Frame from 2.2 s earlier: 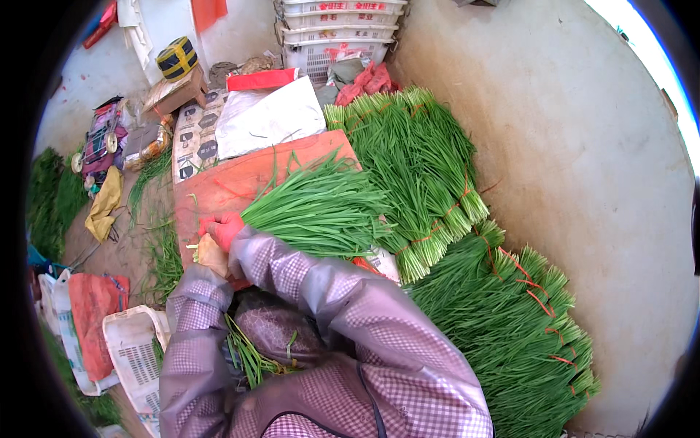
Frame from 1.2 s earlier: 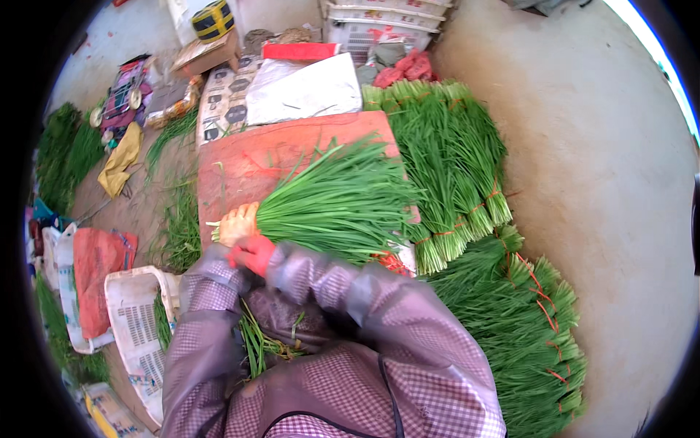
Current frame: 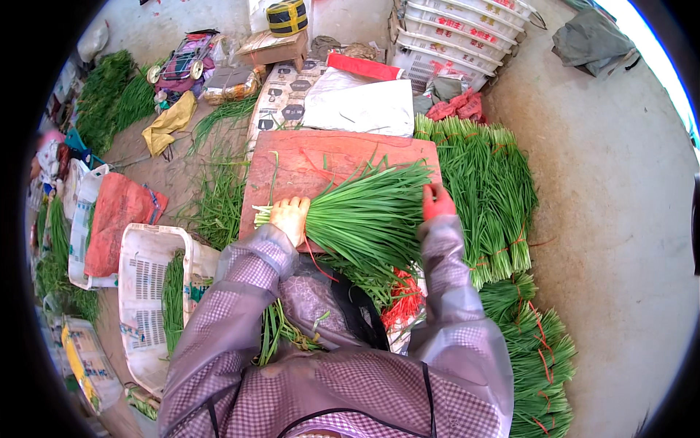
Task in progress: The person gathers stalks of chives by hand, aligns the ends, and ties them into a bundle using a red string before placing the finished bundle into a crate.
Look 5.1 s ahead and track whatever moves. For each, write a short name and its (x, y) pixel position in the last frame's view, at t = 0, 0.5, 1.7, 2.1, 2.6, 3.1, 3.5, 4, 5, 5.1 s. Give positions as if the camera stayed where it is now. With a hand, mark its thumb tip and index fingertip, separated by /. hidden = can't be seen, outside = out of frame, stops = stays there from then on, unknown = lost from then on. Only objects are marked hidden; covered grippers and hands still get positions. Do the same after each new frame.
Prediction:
large bundle of green chives: (355, 216) (360, 217) (359, 209) (338, 171) (267, 139) (340, 165) (530, 155) (507, 210) stops
left hand: (301, 222)/(305, 204) (308, 222)/(307, 203) (305, 223)/(305, 201) (315, 236)/(330, 245) (271, 215)/(287, 187) (355, 217)/(364, 197) (362, 180)/(377, 168) (339, 229)/(336, 196) (348, 252)/(338, 207) (348, 252)/(336, 207)
right hand: (424, 186)/(428, 186) (460, 208)/(465, 214) (473, 204)/(464, 209) (357, 246)/(347, 225) (288, 242)/(299, 168) (373, 205)/(395, 142) (545, 198)/(566, 160) (456, 275)/(458, 267) (464, 267)/(455, 274) (466, 269)/(446, 274)

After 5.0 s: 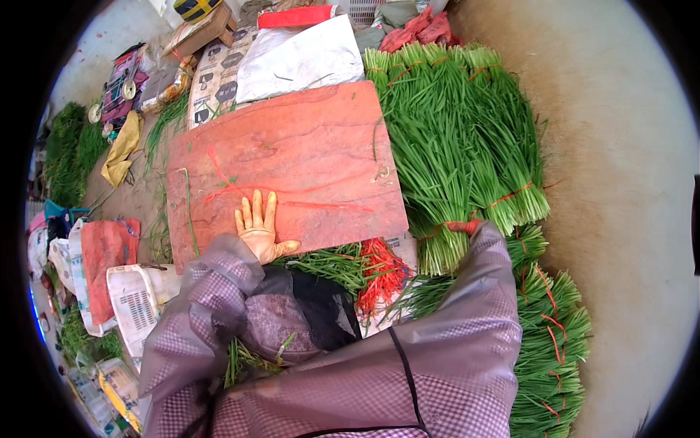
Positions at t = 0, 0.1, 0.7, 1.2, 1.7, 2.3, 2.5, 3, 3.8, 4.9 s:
bundle of green chives with red string: (435, 192) (431, 212) hidden hidden hidden outside outside outside outside outside
left hand: (295, 247)/(271, 196) (295, 246)/(270, 197) (323, 293)/(309, 243) (163, 386)/(143, 321) unknown
right hand: (449, 232)/(442, 237) (448, 241)/(425, 247) (358, 381)/(297, 337) (225, 412)/(182, 314) (145, 367)/(123, 331) (270, 352)/(259, 329) (260, 333)/(256, 318) (261, 345)/(261, 332) (210, 365)/(226, 380) (246, 373)/(239, 357)

